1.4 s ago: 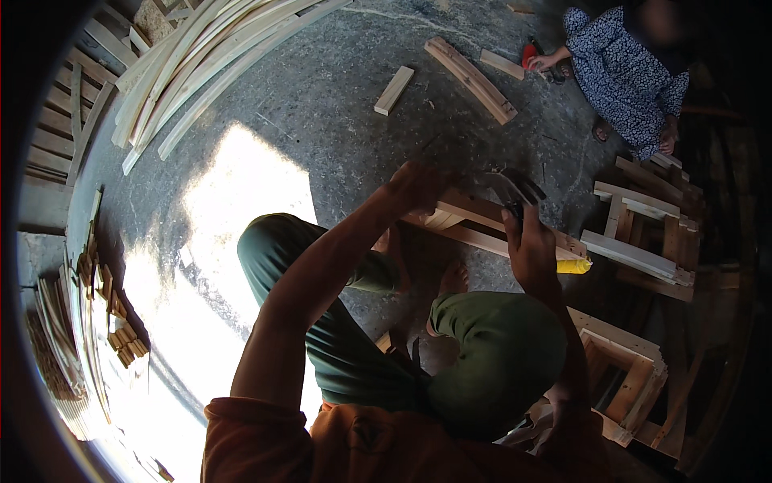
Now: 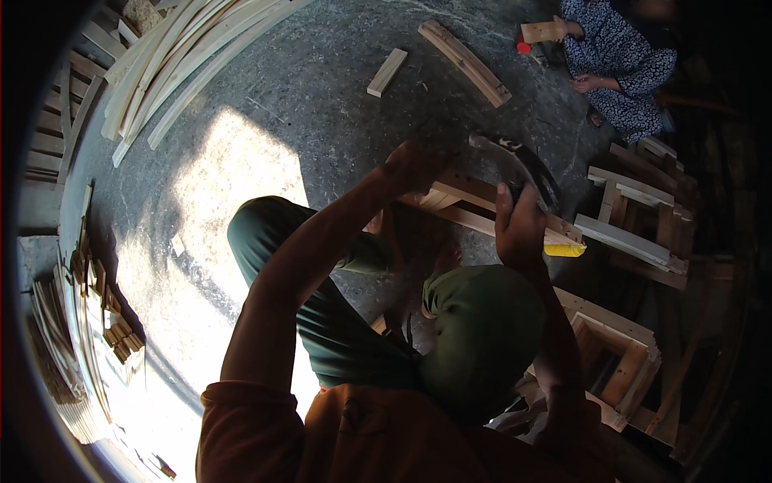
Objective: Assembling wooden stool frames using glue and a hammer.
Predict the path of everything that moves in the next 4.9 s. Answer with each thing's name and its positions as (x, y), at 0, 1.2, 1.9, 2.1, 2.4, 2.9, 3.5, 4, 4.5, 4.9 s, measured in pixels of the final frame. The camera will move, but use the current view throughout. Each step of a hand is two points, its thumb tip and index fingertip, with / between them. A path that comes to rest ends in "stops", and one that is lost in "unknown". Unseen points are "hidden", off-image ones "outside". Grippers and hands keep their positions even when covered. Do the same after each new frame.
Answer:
claw hammer with black grip: (514, 171) (494, 325) (486, 331) (486, 331) (486, 331) (486, 331) (486, 331) hidden hidden hidden
wooden stool side frame: (485, 209) (505, 209) (458, 121) (436, 113) (450, 120) (428, 210) (427, 182) (453, 187) (473, 197) (496, 215)
long metal nail: hidden hidden hidden hidden hidden (447, 116) (510, 135) (591, 171) hidden hidden
left hand: (435, 182)/(464, 150) (500, 225)/(506, 190) (525, 109)/(505, 100) (493, 49)/(481, 57) (464, 50)/(456, 57) (410, 186)/(398, 184) (429, 181)/(415, 179) (457, 159)/(454, 169) (490, 194)/(492, 197) (496, 186)/(499, 179)
right hand: (504, 184)/(516, 183) (480, 334)/(489, 332) (440, 257)/(442, 256) (421, 243)/(421, 240) (472, 238)/(474, 239) (529, 188)/(530, 188) (419, 143)/(414, 137) (564, 181)/(568, 171) (475, 233)/(486, 216) (510, 239)/(533, 228)

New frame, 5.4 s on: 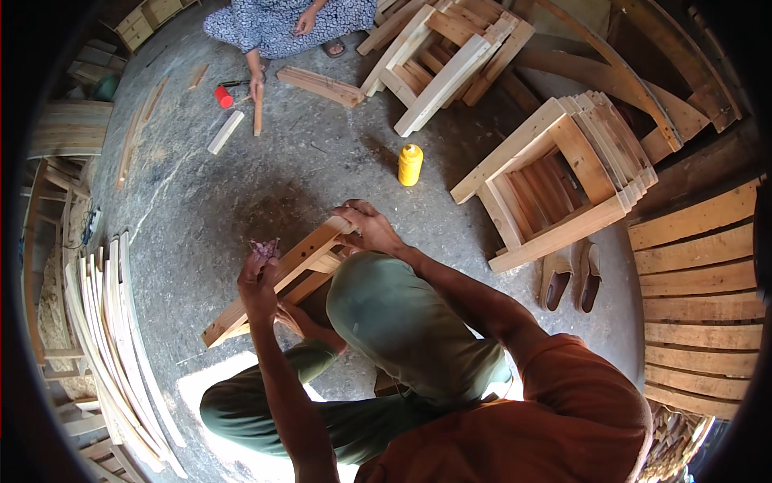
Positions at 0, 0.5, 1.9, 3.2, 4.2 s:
long metal nail: hidden (281, 254) (282, 263) (273, 271) (273, 273)
left hand: (274, 260)/(269, 247) (285, 264)/(271, 244) (287, 261)/(268, 232) stops
right hand: (340, 240)/(336, 209) (355, 250)/(363, 237) (357, 247)/(361, 242) (324, 254)/(330, 235) (326, 250)/(337, 230)

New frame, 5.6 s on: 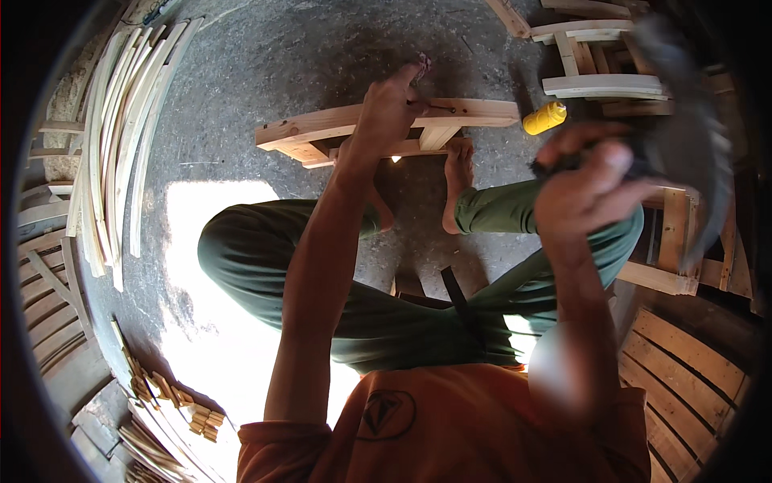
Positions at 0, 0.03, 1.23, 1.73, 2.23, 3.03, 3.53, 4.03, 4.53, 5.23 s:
claw hammer with black grip: (661, 151) (551, 105) (491, 109) (502, 113) (492, 115) (482, 117) (500, 108) (487, 113) (484, 113) (481, 120)
left hand: (425, 108)/(419, 70) (425, 106)/(419, 68) (408, 110)/(408, 87) (420, 101)/(415, 72) (414, 104)/(406, 73) (413, 104)/(400, 69) (414, 104)/(409, 68) (411, 101)/(415, 68) (411, 98)/(419, 68) (413, 104)/(424, 76)
right hand: (518, 124)/(532, 125) (507, 125)/(524, 125) (486, 132)/(495, 136) (495, 135)/(501, 143) (488, 138)/(496, 138) (479, 139)/(492, 138) (490, 131)/(503, 129) (481, 136)/(494, 135) (481, 136)/(496, 133) (477, 146)/(490, 145)

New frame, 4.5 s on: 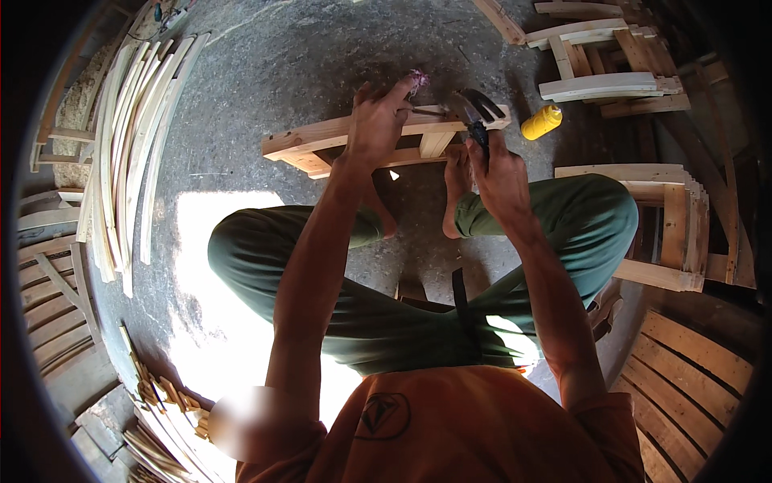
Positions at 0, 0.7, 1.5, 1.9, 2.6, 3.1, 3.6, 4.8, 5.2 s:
claw hammer with black grip: (474, 118) (472, 126) (482, 122) (565, 91) (507, 108) (511, 114) (495, 116) (521, 107) (497, 116)
left hand: (405, 108)/(412, 79) (408, 113)/(417, 86) (408, 111)/(425, 86) (408, 112)/(426, 88) (408, 114)/(421, 86) (408, 112)/(417, 80) (418, 115)/(428, 85) (417, 112)/(418, 78) (420, 113)/(425, 81)
right hand: (471, 141)/(487, 137) (469, 150)/(483, 149) (471, 149)/(484, 147) (499, 130)/(513, 129) (493, 132)/(509, 135) (502, 133)/(514, 142) (491, 139)/(503, 142) (511, 129)/(521, 142) (489, 138)/(502, 144)

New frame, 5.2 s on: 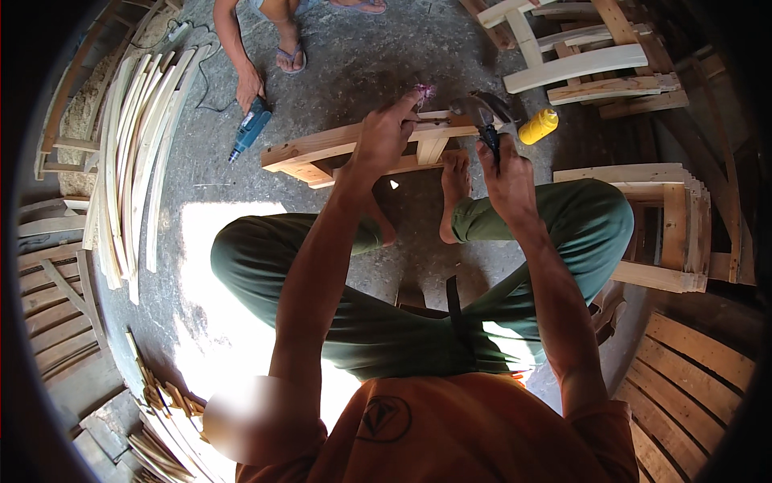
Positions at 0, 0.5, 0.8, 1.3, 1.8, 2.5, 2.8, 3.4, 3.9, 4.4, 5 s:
claw hammer with black grip: (489, 123) (479, 124) (536, 105) (480, 117) (473, 118) (483, 93) (534, 103) (482, 125) (468, 116) (490, 130) (473, 132)
long metal nail: (428, 121) (424, 119) (421, 118) (420, 121) (419, 121) (420, 121) (393, 84) (310, 108) (331, 121) (422, 116) (421, 116)
left hand: (412, 123)/(416, 90) (412, 122)/(416, 89) (403, 122)/(404, 87) (403, 125)/(406, 90) (399, 125)/(406, 89) (401, 122)/(406, 90) (366, 90)/(366, 56) (277, 123)/(274, 91) (309, 131)/(303, 106) (402, 117)/(406, 84) (406, 118)/(408, 84)
right hand: (480, 145)/(495, 150) (476, 129)/(494, 132) (522, 132)/(528, 146) (476, 141)/(489, 144) (468, 144)/(481, 141) (470, 110)/(488, 119) (521, 122)/(524, 142) (474, 143)/(484, 152) (459, 139)/(468, 147) (482, 150)/(487, 161) (463, 154)/(475, 154)

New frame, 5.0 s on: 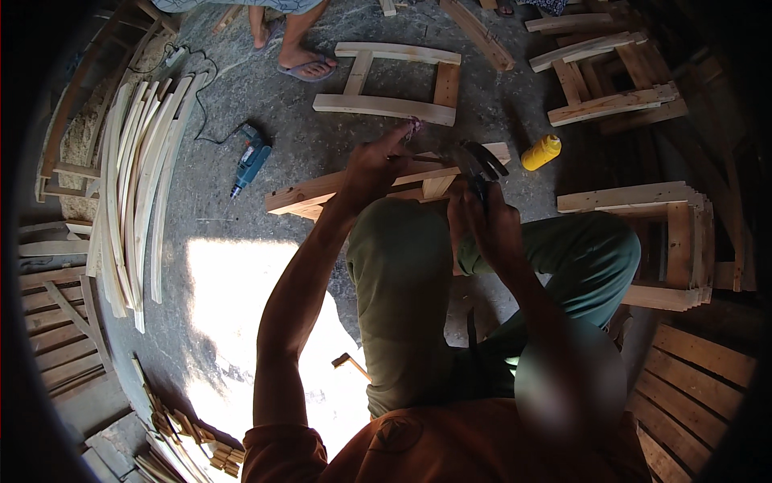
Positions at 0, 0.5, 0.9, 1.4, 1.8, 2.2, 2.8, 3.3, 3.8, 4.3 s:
claw hammer with black grip: (478, 173) (470, 175) (524, 155) (402, 173) (338, 174) (328, 176) (311, 143) (289, 105) (352, 128) (336, 168)
long metal nail: (425, 158) (421, 155) (325, 156) (279, 200) (280, 194) (281, 194) (279, 195) (281, 197) (268, 190) (279, 198)
left hand: (410, 160)/(411, 124) (408, 157)/(413, 120) (309, 169)/(297, 145) (267, 211)/(258, 192) (269, 204)/(258, 185) (269, 206)/(259, 183) (268, 205)/(259, 179) (267, 205)/(257, 180) (257, 204)/(244, 183) (269, 207)/(258, 187)
right hand: (469, 196)/(480, 195) (474, 193)/(489, 188) (511, 179)/(513, 192) (404, 202)/(411, 205) (341, 202)/(347, 187) (332, 201)/(340, 185) (315, 191)/(326, 178) (295, 163)/(310, 137) (348, 166)/(364, 156) (336, 196)/(352, 184)

